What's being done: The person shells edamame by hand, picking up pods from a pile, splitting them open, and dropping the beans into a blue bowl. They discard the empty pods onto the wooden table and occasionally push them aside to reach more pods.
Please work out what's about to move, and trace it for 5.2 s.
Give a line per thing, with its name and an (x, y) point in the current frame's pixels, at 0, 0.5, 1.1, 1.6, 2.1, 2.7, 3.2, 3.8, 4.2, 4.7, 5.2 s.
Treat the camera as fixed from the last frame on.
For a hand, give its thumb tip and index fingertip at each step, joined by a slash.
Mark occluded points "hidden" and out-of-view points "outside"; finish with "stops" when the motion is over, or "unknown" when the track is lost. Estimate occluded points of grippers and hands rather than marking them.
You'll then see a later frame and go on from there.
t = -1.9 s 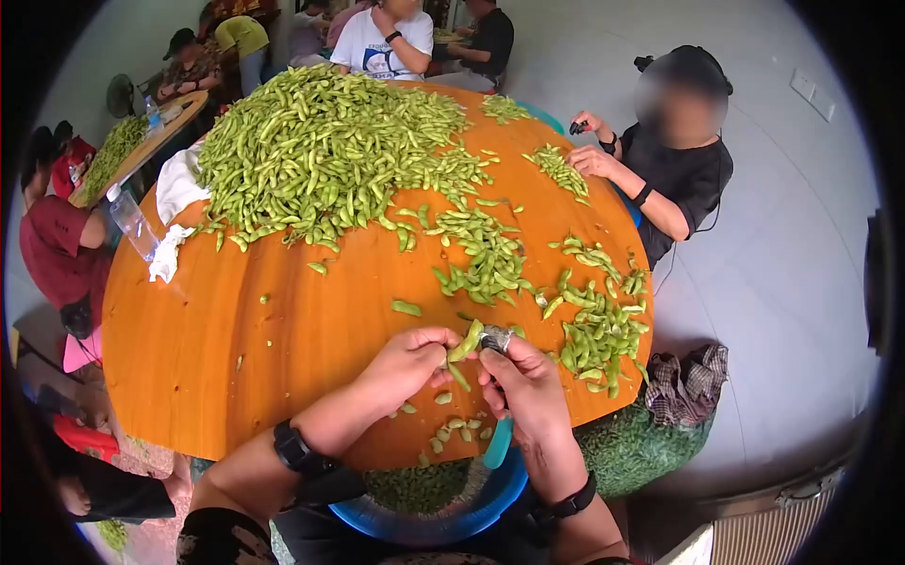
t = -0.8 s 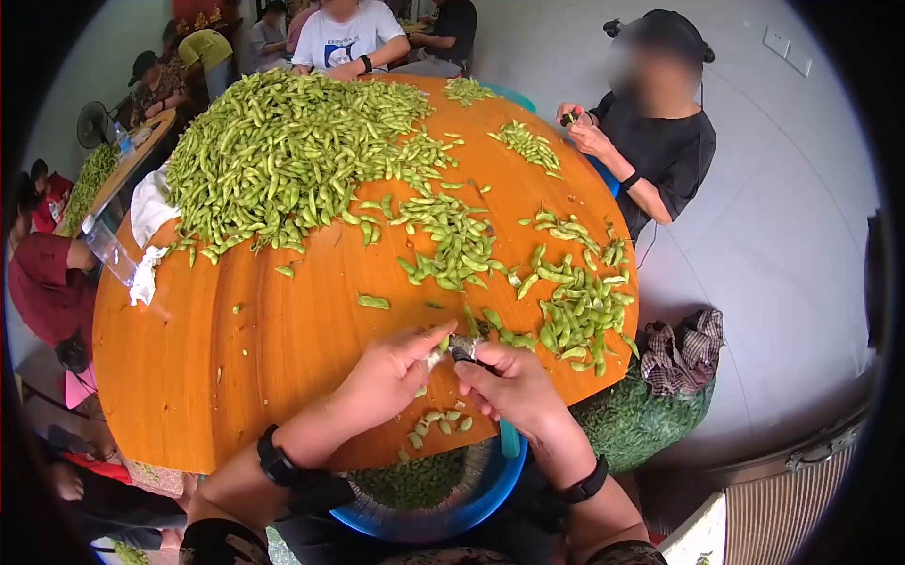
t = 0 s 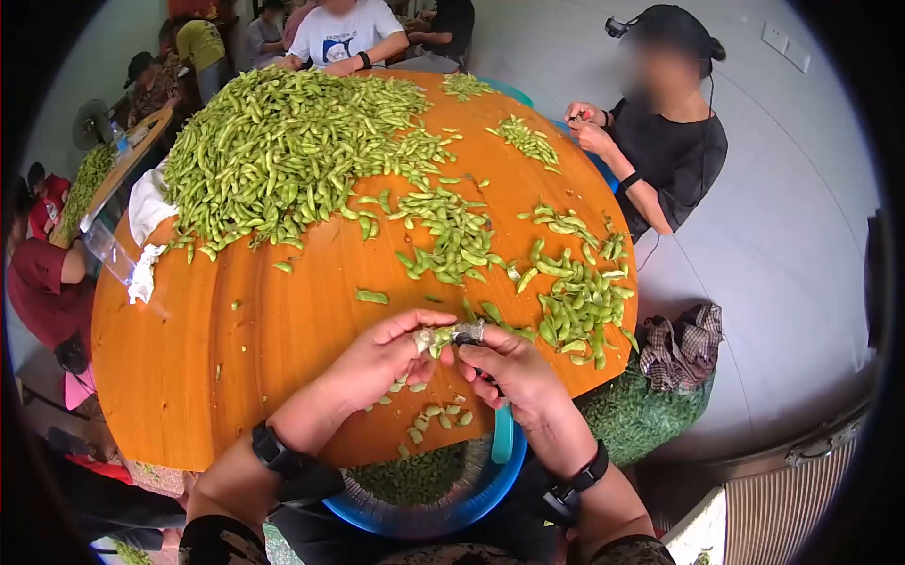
small shelling tool with teal handle: (492, 388) (478, 385) (481, 388) (474, 396) (554, 366) (545, 363) (561, 354) (562, 353) (513, 388) (496, 388) (488, 393)
green edamame pod: (443, 336) (436, 335) (440, 333) (429, 348) (517, 336) hidden hidden hidden hidden hidden hidden
plump green edamame pod: (372, 297) (372, 297) (372, 297) (372, 297) (372, 297) (403, 309) (420, 315) (443, 323) (461, 329) (451, 331) (446, 327)
short green edamame pod: hidden hidden hidden hidden hidden hidden hidden (384, 273) (368, 282) stops
left hand: (430, 337)/(454, 321) (421, 343)/(443, 322) (426, 340)/(450, 328) (419, 345)/(444, 330) (418, 368)/(451, 358) (390, 314)/(393, 306) (499, 311)/(493, 305) (370, 288)/(368, 276) (443, 358)/(462, 318) (437, 358)/(455, 317) (426, 354)/(446, 322)
right hand: (462, 352)/(453, 353) (450, 358)/(440, 350) (453, 354)/(443, 351) (450, 361)/(440, 360) (539, 338)/(537, 324) (532, 355)/(535, 349) (554, 342)/(558, 342) (553, 342)/(553, 330) (482, 351)/(481, 367) (464, 359)/(461, 367) (466, 346)/(464, 351)

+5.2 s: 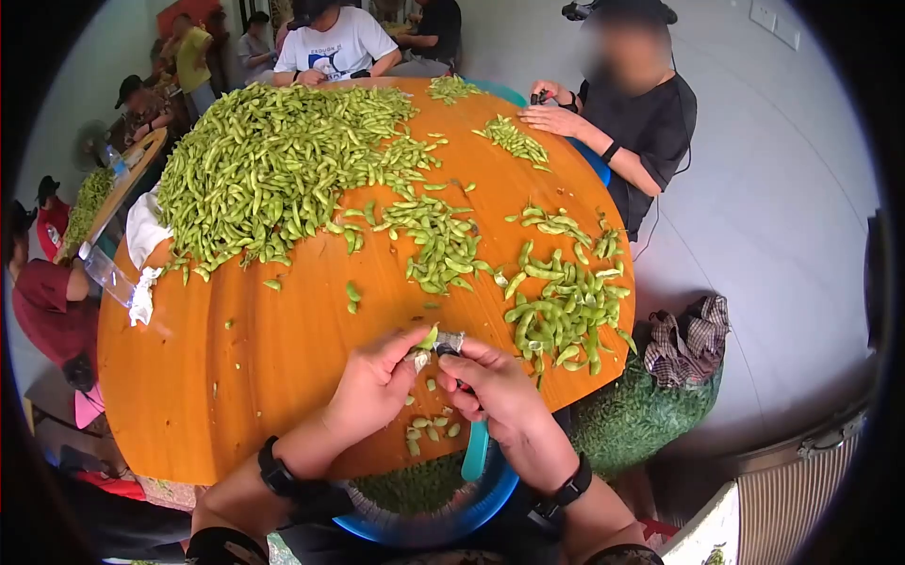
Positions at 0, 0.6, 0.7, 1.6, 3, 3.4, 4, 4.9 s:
small shelling tool with teal handle: (471, 405) (464, 396) (464, 397) (489, 400) (471, 392) (456, 391) (543, 363) (474, 401)
plump green edamame pod: (428, 339) (420, 334) (418, 341) (427, 341) (415, 331) (410, 356) (508, 320) hidden
short green edamame pod: (352, 297) (352, 297) (352, 297) (352, 297) (352, 297) (352, 297) (350, 301) (416, 351)
left hand: (409, 367)/(427, 334) (404, 360)/(421, 322) (398, 358)/(417, 324) (407, 350)/(429, 338) (412, 356)/(430, 331) (400, 355)/(417, 347) (328, 304)/(344, 294) (401, 362)/(420, 335)
right hand: (446, 358)/(444, 364) (434, 357)/(423, 352) (434, 357)/(424, 356) (450, 362)/(440, 361) (436, 370)/(425, 359) (432, 380)/(425, 366) (533, 355)/(540, 354) (432, 369)/(424, 376)

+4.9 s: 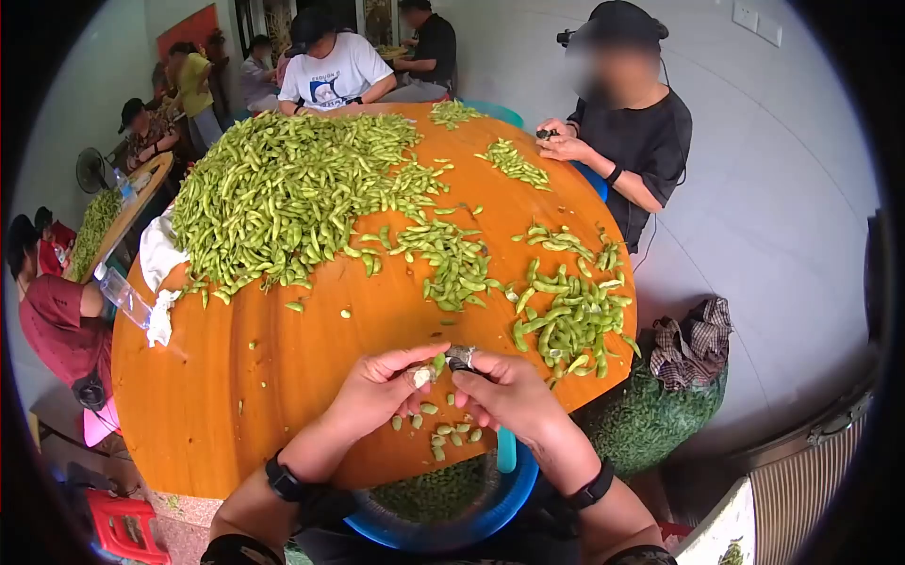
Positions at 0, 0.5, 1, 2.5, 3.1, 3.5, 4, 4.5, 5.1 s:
small shelling tool with teal handle: (495, 404) (485, 415) (483, 417) (480, 388) (478, 397) (468, 396) (479, 390) (535, 374) (525, 431)
short green edamame pod: (438, 363) (434, 365) (429, 370) (421, 357) (420, 358) (415, 362) (426, 363) (488, 324) hidden
left hand: (426, 373)/(442, 348) (419, 373)/(439, 349) (414, 372)/(439, 357) (415, 357)/(425, 349) (400, 348)/(412, 336) (386, 341)/(395, 332) (420, 364)/(425, 364) (402, 371)/(403, 366) (432, 432)/(436, 414)
right hand: (456, 378)/(448, 384) (452, 381)/(446, 389) (450, 379)/(444, 381) (456, 376)/(449, 367) (430, 372)/(429, 369) (428, 364)/(433, 376) (435, 370)/(448, 377) (505, 339)/(503, 342) (494, 417)/(483, 417)

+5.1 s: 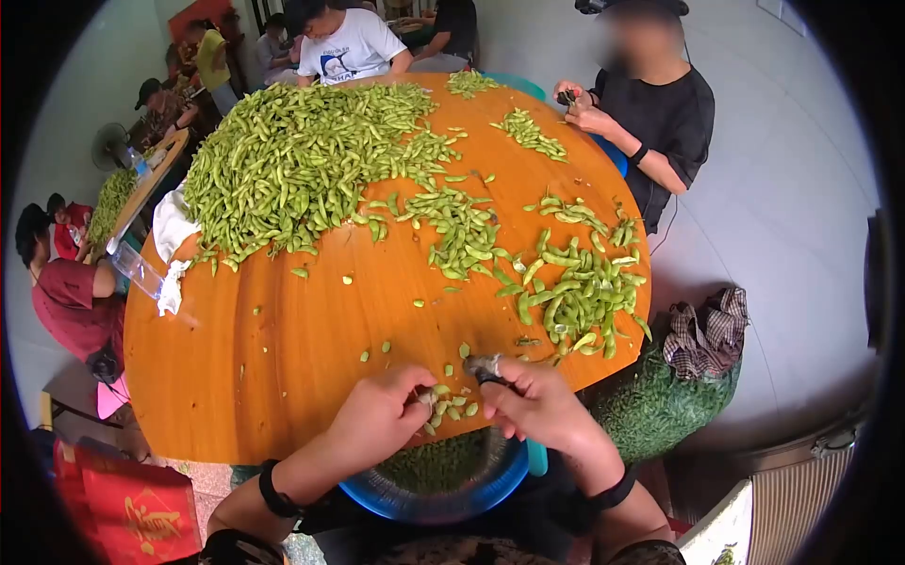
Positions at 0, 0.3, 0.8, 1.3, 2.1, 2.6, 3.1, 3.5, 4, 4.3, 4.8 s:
small shelling tool with teal handle: (520, 410) (509, 403) (503, 399) (491, 388) (478, 387) (528, 363) (550, 349) (562, 369) (564, 370) (566, 371) (548, 365)
small edamame pod piece: (426, 395) (457, 366) (455, 347) (446, 342) (432, 356) (490, 333) hidden hidden hidden hidden hidden
handful of shelled beans: (450, 405) (450, 405) (450, 405) (450, 405) (450, 405) (450, 405) (450, 405) (456, 406) (447, 404) (460, 412) (465, 480)
left hand: (425, 403)/(430, 385) (433, 382)/(459, 356) (438, 353)/(461, 337) (433, 349)/(451, 336) (414, 352)/(432, 350) (411, 344)/(429, 344) (339, 307)/(345, 288) (450, 417)/(473, 395) (449, 377)/(457, 360) (478, 400)/(498, 380) (459, 489)/(482, 477)
right hand: (488, 392)/(478, 392) (476, 384)/(466, 382) (474, 377)/(469, 387) (462, 362)/(450, 352) (451, 383)/(444, 374) (509, 353)/(508, 339) (533, 342)/(537, 343) (537, 338)/(534, 347) (539, 337)/(539, 349) (540, 338)/(539, 347) (537, 362)/(546, 352)

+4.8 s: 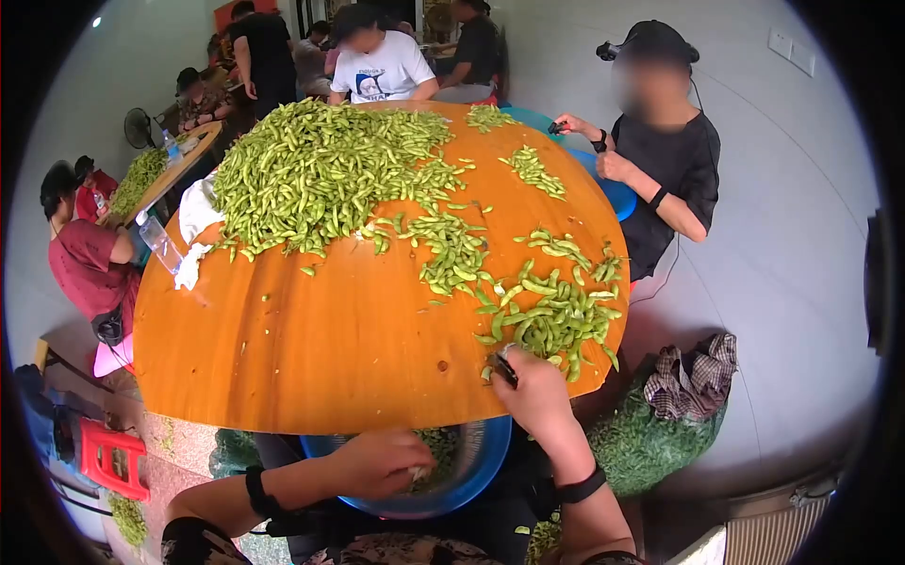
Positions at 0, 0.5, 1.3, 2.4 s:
small shelling tool with teal handle: (509, 377) (519, 370) (526, 364) (519, 371)
small pile of edamame pods: (450, 254) (450, 254) (445, 234) (405, 238)
left hand: (412, 475)/(435, 468) (485, 370)/(492, 355) (476, 289)/(492, 269) (445, 260)/(456, 254)
right hand: (499, 373)/(508, 365) (509, 367)/(516, 361) (516, 360)/(526, 360) (502, 345)/(494, 341)

